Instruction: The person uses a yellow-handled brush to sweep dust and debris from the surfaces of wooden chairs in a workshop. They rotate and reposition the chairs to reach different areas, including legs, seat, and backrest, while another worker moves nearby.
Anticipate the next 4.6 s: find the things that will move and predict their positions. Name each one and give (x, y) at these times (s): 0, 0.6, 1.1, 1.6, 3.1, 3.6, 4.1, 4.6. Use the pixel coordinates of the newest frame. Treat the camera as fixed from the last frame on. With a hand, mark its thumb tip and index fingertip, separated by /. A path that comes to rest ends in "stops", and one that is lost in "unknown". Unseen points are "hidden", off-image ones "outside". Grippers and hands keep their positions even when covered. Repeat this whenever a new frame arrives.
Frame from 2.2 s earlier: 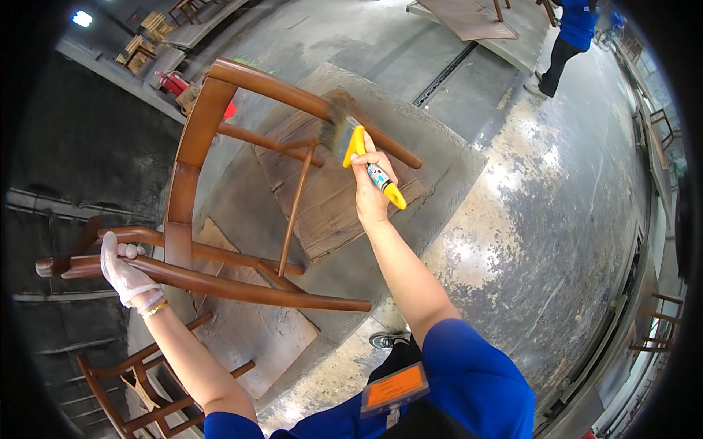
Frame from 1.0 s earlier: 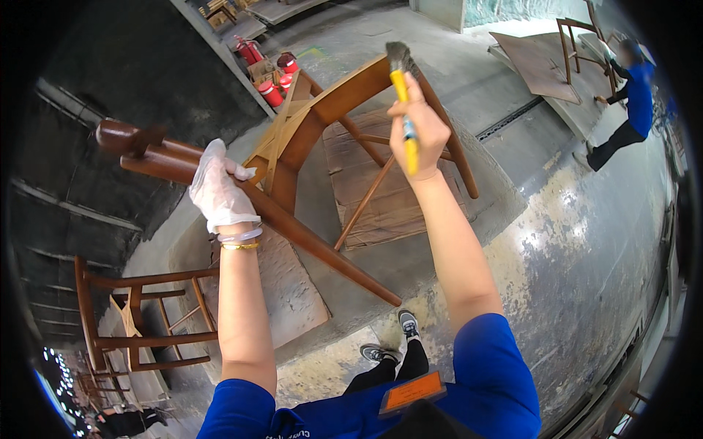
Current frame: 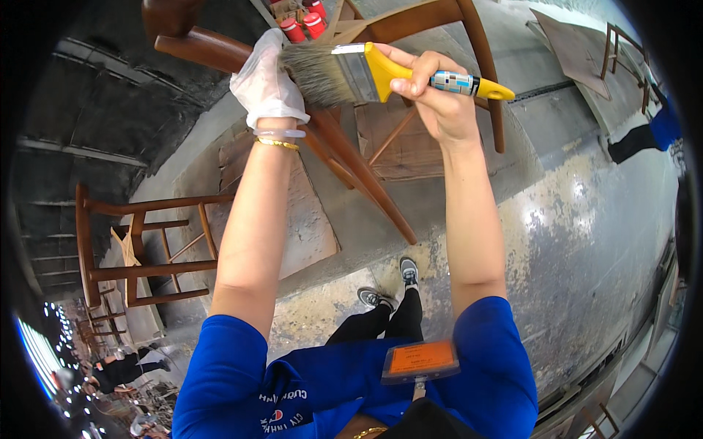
yellow-handled brush: (384, 74) (426, 175) (439, 203) (435, 210) (458, 148) (427, 142) (455, 174) (475, 202)
brown wooden chair frame: (351, 49) (357, 64) (365, 74) (365, 64) (386, 55) (391, 58) (390, 58) (401, 53)
left hand: (276, 34)/(279, 44) outside/(237, 7) outside (225, 4)/(207, 31) outside/(243, 0) outside outside outside
right hand: (395, 94)/(413, 97) (423, 171)/(429, 170) (438, 195)/(440, 191) (435, 211)/(439, 208) (460, 156)/(469, 153) (433, 154)/(441, 148) (453, 171)/(455, 166) (471, 200)/(477, 195)

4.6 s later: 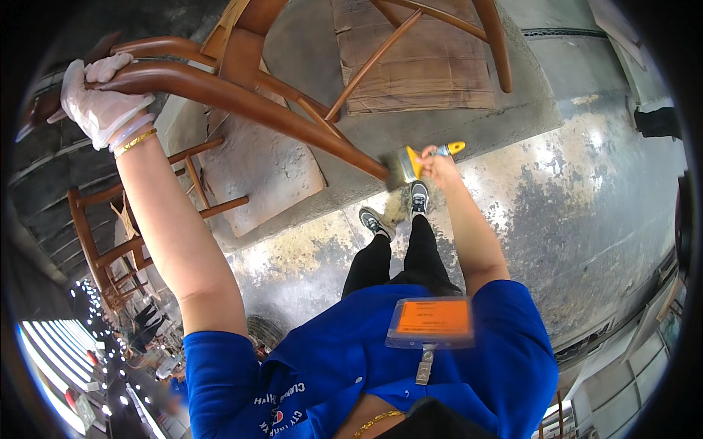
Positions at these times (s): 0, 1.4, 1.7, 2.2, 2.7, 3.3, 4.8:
yellow-handled brush: (417, 161) (437, 156) outside outside outside outside outside
brown wooden chair frame: (253, 38) (312, 18) (305, 19) (282, 7) (306, 11) (319, 23) (334, 6)
left hand: (83, 65)/(89, 77) (194, 47)/(199, 56) (213, 51)/(209, 48) (207, 52)/(201, 59) (251, 70)/(239, 68) (255, 94)/(248, 85) (257, 107)/(237, 97)
right hand: (412, 159)/(421, 153) (446, 171)/(461, 162) outside outside unknown

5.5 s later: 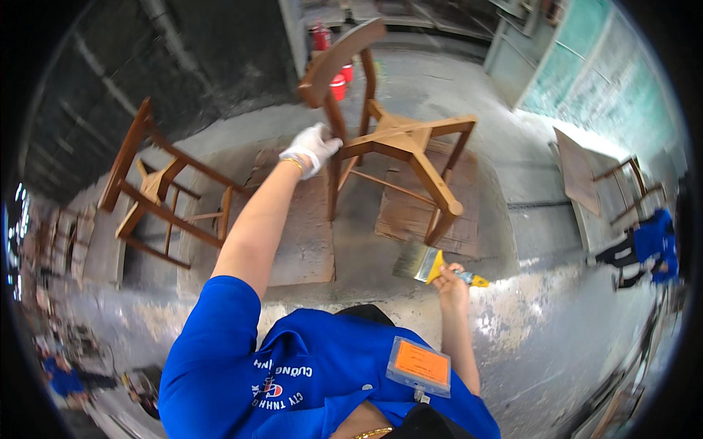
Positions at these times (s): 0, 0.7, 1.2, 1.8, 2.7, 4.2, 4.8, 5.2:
yellow-handled brush: (437, 268) (316, 281) (257, 277) (328, 308) (348, 317) (245, 86) (317, 142) (308, 132)
brown wooden chair frame: (395, 140) (373, 141) stops
brown wooden chair frame: (156, 189) (156, 189) (156, 189) (169, 178) (241, 163) (242, 158) (255, 155) (259, 157)
left hand: (339, 143)/(329, 134) (254, 346)/(248, 347) (155, 246)/(142, 242) (161, 226)/(150, 232) (301, 210)/(271, 194) (227, 209)/(223, 203) (234, 212)/(228, 204) (236, 213)/(228, 203)
right hand: (442, 268)/(451, 268) (311, 267)/(311, 272) (254, 268)/(257, 271) (331, 299)/(333, 302) (353, 305)/(355, 307) (247, 91)/(243, 92) (324, 153)/(320, 151) (313, 144)/(308, 142)

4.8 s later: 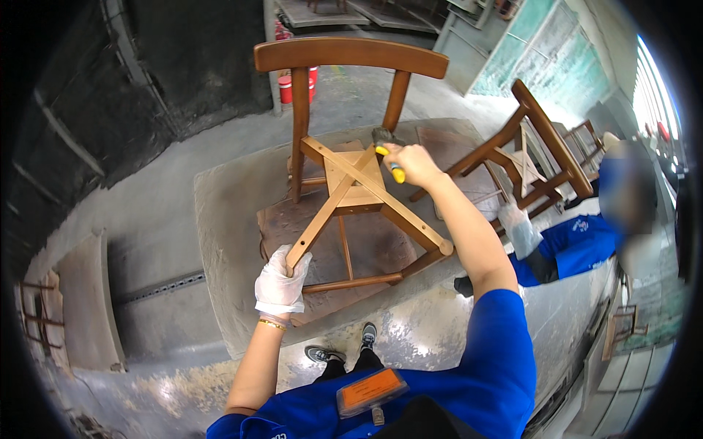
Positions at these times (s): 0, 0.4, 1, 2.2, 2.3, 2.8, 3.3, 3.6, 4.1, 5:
yellow-handled brush: (388, 155) (380, 144) (312, 129) (455, 245) (447, 272) (449, 260) (445, 225) (342, 275) (442, 244) (454, 224)
brown wooden chair frame: (354, 178) (353, 180) (358, 182) (368, 166) (369, 155) (352, 135) (339, 135) stops
left hand: (307, 258)/(290, 250) (306, 258)/(286, 247) (309, 256)/(287, 247) (310, 184)/(294, 172) (305, 172)/(293, 166) (287, 113)/(279, 117) (280, 108)/(271, 111) (282, 107)/(272, 111) (290, 103)/(278, 106) (287, 99)/(278, 102)
right hand: (398, 166)/(394, 165) (387, 157)/(383, 155) (317, 133)/(312, 133) (459, 246)/(464, 244) (450, 268)/(455, 267) (450, 259)/(456, 258) (439, 234)/(443, 236) (347, 291)/(351, 293) (431, 251)/(433, 255) (447, 228)/(449, 233)

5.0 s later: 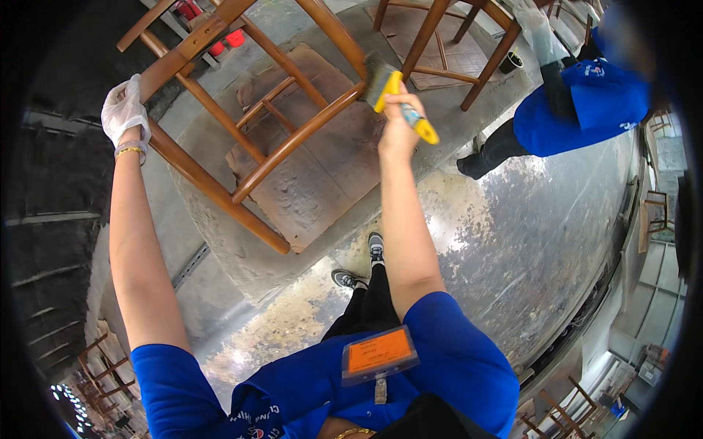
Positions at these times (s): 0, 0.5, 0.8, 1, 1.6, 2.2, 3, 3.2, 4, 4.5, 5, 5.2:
yellow-handled brush: (393, 93) (426, 74) (414, 100) outside (410, 22) (210, 110) (209, 178) (272, 235) (281, 217) (294, 204) (399, 148) (429, 172)
brown wooden chair frame: (225, 66) (230, 67) (246, 56) (244, 51) (229, 57) (211, 62) (193, 78) (194, 76) (210, 85) (211, 78) (222, 65) (226, 63)
left hand: (137, 77)/(135, 84) (143, 87)/(142, 91) (149, 103)/(145, 106) (149, 115)/(144, 115) (157, 117)/(149, 122) (146, 123)/(154, 115) (94, 126)/(147, 99) (134, 94)/(149, 97) (149, 85)/(152, 77) (148, 92)/(148, 84) (172, 127)/(178, 127) (209, 134)/(212, 148)
right hand: (386, 102)/(389, 107) (431, 69)/(432, 64) (409, 88)/(411, 86) outside (411, 35)/(415, 37) (215, 127)/(225, 127) (224, 190)/(224, 189) (283, 242)/(279, 246) (297, 234)/(296, 235) (297, 210)/(298, 219) (401, 164)/(405, 169) (426, 178)/(432, 183)

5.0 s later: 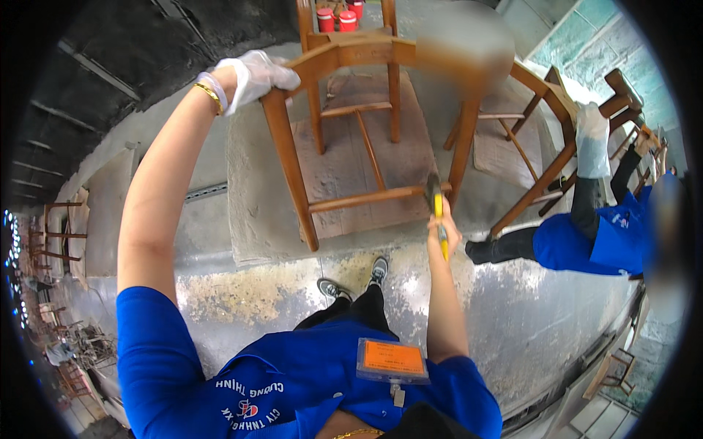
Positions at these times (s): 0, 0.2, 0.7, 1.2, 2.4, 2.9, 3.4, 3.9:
yellow-handled brush: (438, 209) (449, 239) (480, 259) (474, 259) (437, 295) (481, 130) (451, 152) (457, 191)
brown wooden chair frame: (360, 66) (365, 67) (359, 92) (326, 92) (355, 101) (329, 104) (307, 88) (286, 84)
left hand: (294, 84)/(293, 85) (319, 110)/(313, 122) (335, 131)/(327, 139) (357, 95)/(357, 102) (318, 128)/(313, 141) (251, 86)/(249, 99) (211, 66)/(214, 81) (200, 64)/(203, 71)
right hand: (432, 221)/(434, 226) (444, 242)/(446, 248) (473, 264)/(477, 264) (469, 264)/(469, 261) (436, 297)/(436, 297) (483, 140)/(491, 147) (437, 151)/(440, 148) (450, 192)/(451, 194)

